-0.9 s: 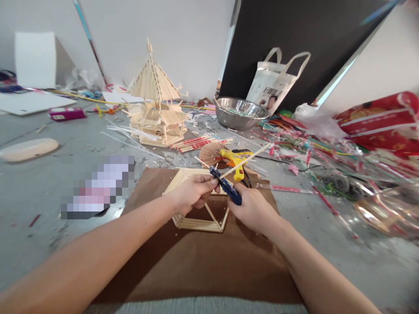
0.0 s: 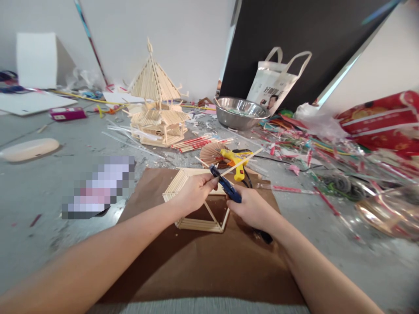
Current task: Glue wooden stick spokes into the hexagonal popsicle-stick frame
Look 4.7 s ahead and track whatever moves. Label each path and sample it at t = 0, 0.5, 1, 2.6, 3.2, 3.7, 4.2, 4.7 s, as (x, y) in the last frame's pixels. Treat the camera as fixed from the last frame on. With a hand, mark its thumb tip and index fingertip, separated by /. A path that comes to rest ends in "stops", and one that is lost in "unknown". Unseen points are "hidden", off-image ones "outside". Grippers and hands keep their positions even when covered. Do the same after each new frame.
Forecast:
blue cutting pliers: (230, 189) (227, 187) (266, 168) hidden (267, 173) stops
wooden stick, trimmed short: (232, 167) (225, 171) (212, 198) hidden hidden hidden hidden hidden
left hand: (219, 178)/(217, 189) (214, 178)/(212, 189) (213, 200)/(212, 202) (208, 220)/(205, 219) stops
right hand: (230, 201)/(227, 200) (229, 198)/(229, 200) (261, 173)/(244, 166) unknown

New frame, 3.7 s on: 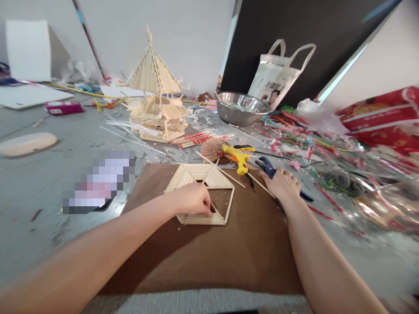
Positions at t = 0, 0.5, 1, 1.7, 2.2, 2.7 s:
blue cutting pliers: (269, 169) (272, 173) (270, 171) (278, 179) stops
yellow hot glue gun: (238, 157) (238, 157) (238, 157) (250, 149) (267, 156) (250, 171)
wooden stick, trimmed short: hidden hidden hidden (201, 187) (199, 163) (193, 159)
left hand: (212, 215)/(207, 215) (212, 215)/(207, 215) (212, 214)/(208, 214) (211, 180)/(208, 182) (202, 163)/(198, 165) (196, 157)/(192, 159)
right hand: (262, 171)/(278, 172) (264, 171)/(279, 172) (259, 165)/(261, 163) (254, 174)/(253, 170) (263, 175)/(257, 171) (241, 186)/(237, 181)

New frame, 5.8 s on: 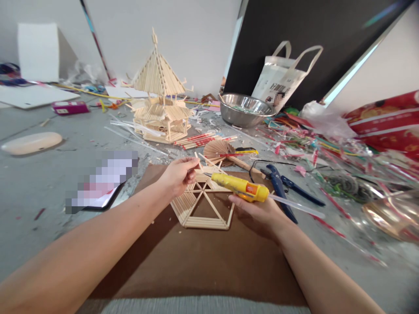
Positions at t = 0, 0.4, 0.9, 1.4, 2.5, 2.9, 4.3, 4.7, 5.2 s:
yellow hot glue gun: (244, 188) (248, 184) (257, 177) (257, 177) (258, 177) (257, 178) (261, 178) (261, 170) (261, 171)
wooden stick, trimmed short: (198, 161) (201, 162) (210, 172) (210, 172) (210, 171) (209, 171) (207, 176) (209, 210) (208, 214)
left hand: (202, 161)/(198, 165) (204, 162)/(200, 166) (213, 172)/(209, 173) (214, 172)/(210, 173) (213, 172)/(210, 173) (213, 169)/(209, 172) (213, 173)/(209, 175) (210, 211)/(211, 210) (209, 215)/(211, 217)
right hand: (234, 201)/(231, 195) (234, 194)/(234, 191) (240, 185)/(243, 185) (240, 186)/(242, 187) (242, 186)/(244, 186) (241, 186)/(243, 186) (246, 184)/(247, 184) (248, 179)/(248, 182) (246, 180)/(247, 182)

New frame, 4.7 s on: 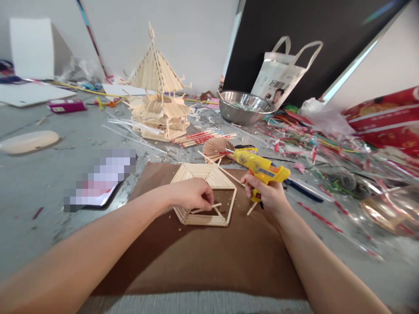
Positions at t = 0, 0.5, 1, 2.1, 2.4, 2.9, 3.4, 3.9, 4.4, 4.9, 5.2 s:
wooden stick, trimmed short: (208, 208) (207, 212) (205, 214) stops
left hand: (210, 208)/(211, 207) (208, 212)/(211, 214) stops

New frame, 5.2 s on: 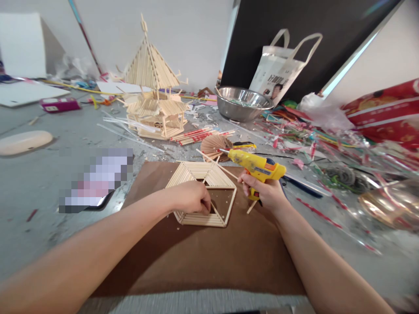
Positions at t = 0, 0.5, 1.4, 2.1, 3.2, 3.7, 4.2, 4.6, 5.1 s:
yellow hot glue gun: (258, 165) (258, 165) (257, 162) (254, 160) (234, 148) stops
long wooden stick: (222, 167) (222, 167) (222, 167) (222, 167) (222, 167) (222, 167) (226, 151) (258, 146) (264, 165)
left hand: (207, 213)/(209, 214) (207, 214)/(209, 215) (207, 214)/(209, 215) (204, 204)/(206, 210) (207, 180)/(205, 186) (205, 175)/(204, 179) (209, 168)/(210, 173) (224, 182)/(228, 180) (222, 185)/(227, 188)
right hand: (242, 176)/(244, 178) (243, 176)/(245, 178) (249, 163)/(244, 168) (246, 169)/(244, 166) (232, 150)/(233, 155) (240, 175)/(238, 178) (236, 178)/(237, 181) (220, 185)/(219, 186) (220, 193)/(216, 193)

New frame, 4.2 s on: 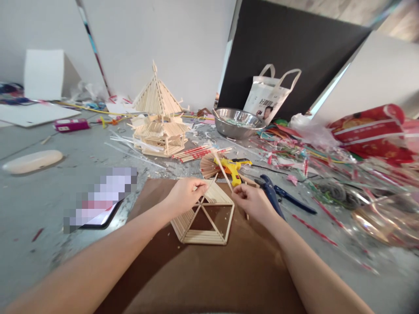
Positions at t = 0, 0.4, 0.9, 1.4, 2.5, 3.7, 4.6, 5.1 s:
long wooden stick: (223, 172) (249, 172) (255, 187) (225, 216) (222, 225) (222, 228) (237, 215) (228, 174)
left hand: (208, 187)/(209, 191) (222, 201)/(225, 198) (221, 203)/(225, 206) (215, 221)/(214, 223) (210, 227)/(213, 228) (213, 227)/(211, 228) (215, 218)/(210, 220) (211, 190)/(208, 195)
right hand: (233, 195)/(234, 198) (218, 204)/(217, 204) (219, 210)/(214, 211) (230, 213)/(230, 211) (224, 224)/(225, 227) (223, 227)/(224, 230) (256, 185)/(257, 189) (269, 196)/(274, 194)

